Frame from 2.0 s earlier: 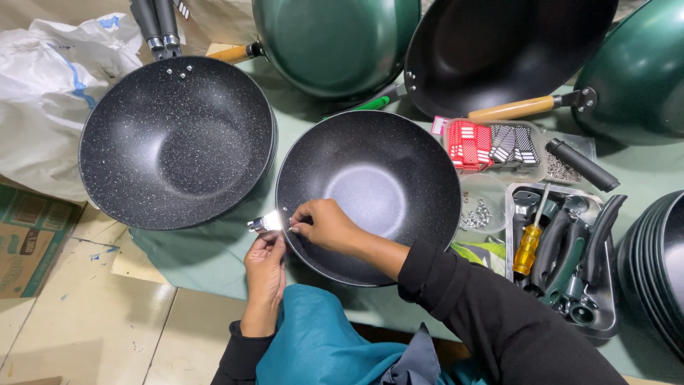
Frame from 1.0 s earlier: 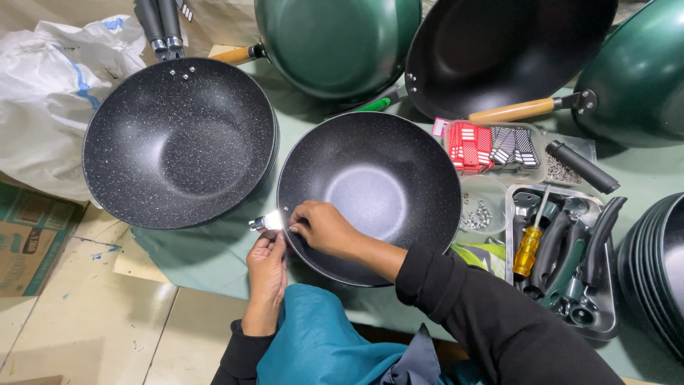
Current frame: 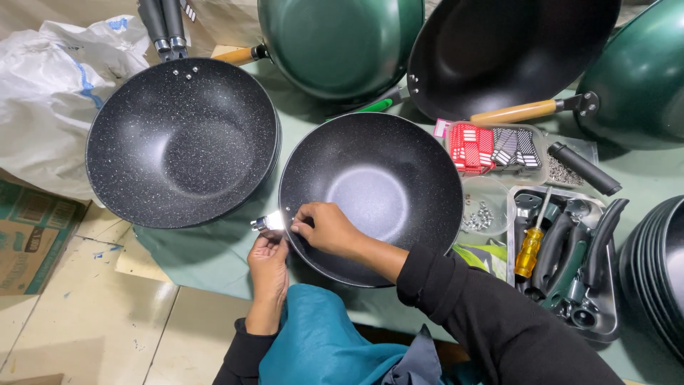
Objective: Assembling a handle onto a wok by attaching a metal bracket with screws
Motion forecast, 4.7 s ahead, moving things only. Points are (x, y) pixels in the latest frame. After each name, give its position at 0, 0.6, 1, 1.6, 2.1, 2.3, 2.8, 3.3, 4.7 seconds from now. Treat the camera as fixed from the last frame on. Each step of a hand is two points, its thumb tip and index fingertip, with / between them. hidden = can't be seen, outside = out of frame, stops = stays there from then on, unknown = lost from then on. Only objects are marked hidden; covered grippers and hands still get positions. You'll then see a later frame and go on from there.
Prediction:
green wok with speckled black interior: (372, 199) (372, 199) (372, 199) (372, 199) (372, 199) (370, 199) (370, 198) (371, 198) (417, 202)
shiny metal handle bracket: (271, 221) (272, 222) (271, 222) (271, 222) (271, 220) (272, 220) (272, 219) (270, 203) (517, 121)
left hand: (287, 235)/(280, 230) (286, 235)/(280, 230) (286, 234)/(284, 231) (284, 235)/(281, 233) (285, 235)/(281, 232) (286, 235)/(282, 231) (288, 233)/(283, 230) (289, 220)/(285, 217) (499, 148)/(494, 147)
right hand: (293, 225)/(297, 225) (294, 224)/(297, 226) (295, 224)/(296, 225) (293, 225)/(296, 226) (291, 231)/(292, 227) (290, 259)/(292, 227) (314, 258)/(297, 226) (316, 248)/(296, 214) (495, 187)/(481, 157)

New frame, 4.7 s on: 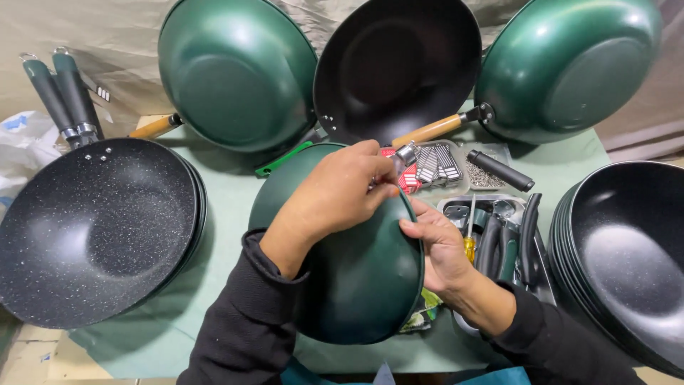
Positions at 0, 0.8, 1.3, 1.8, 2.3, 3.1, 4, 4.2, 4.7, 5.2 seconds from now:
left hand: (391, 188)/(385, 188) (400, 185)/(397, 188) (401, 186)/(395, 186) (399, 184)/(394, 187) (398, 185)/(394, 186) (399, 189)/(404, 178) stops

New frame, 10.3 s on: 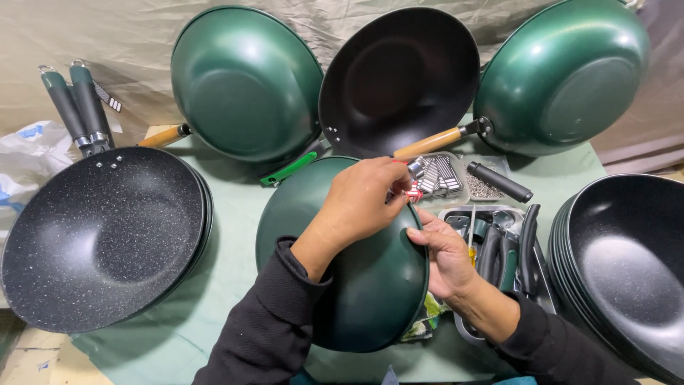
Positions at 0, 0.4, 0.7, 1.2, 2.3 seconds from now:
green wok with speckled black interior: (345, 256) (345, 256) (344, 256) (344, 256) (290, 247)
shiny metal handle bracket: (413, 170) (413, 171) (413, 171) (412, 172) (269, 175)
left hand: (403, 197)/(403, 193) (400, 195)/(400, 190) (398, 196)/(401, 193) (399, 196)/(401, 195) (262, 209)/(265, 202)
right hand: (406, 231)/(391, 205) (406, 231)/(391, 205) (406, 232)/(391, 206) (406, 232)/(392, 207) (295, 251)/(284, 212)

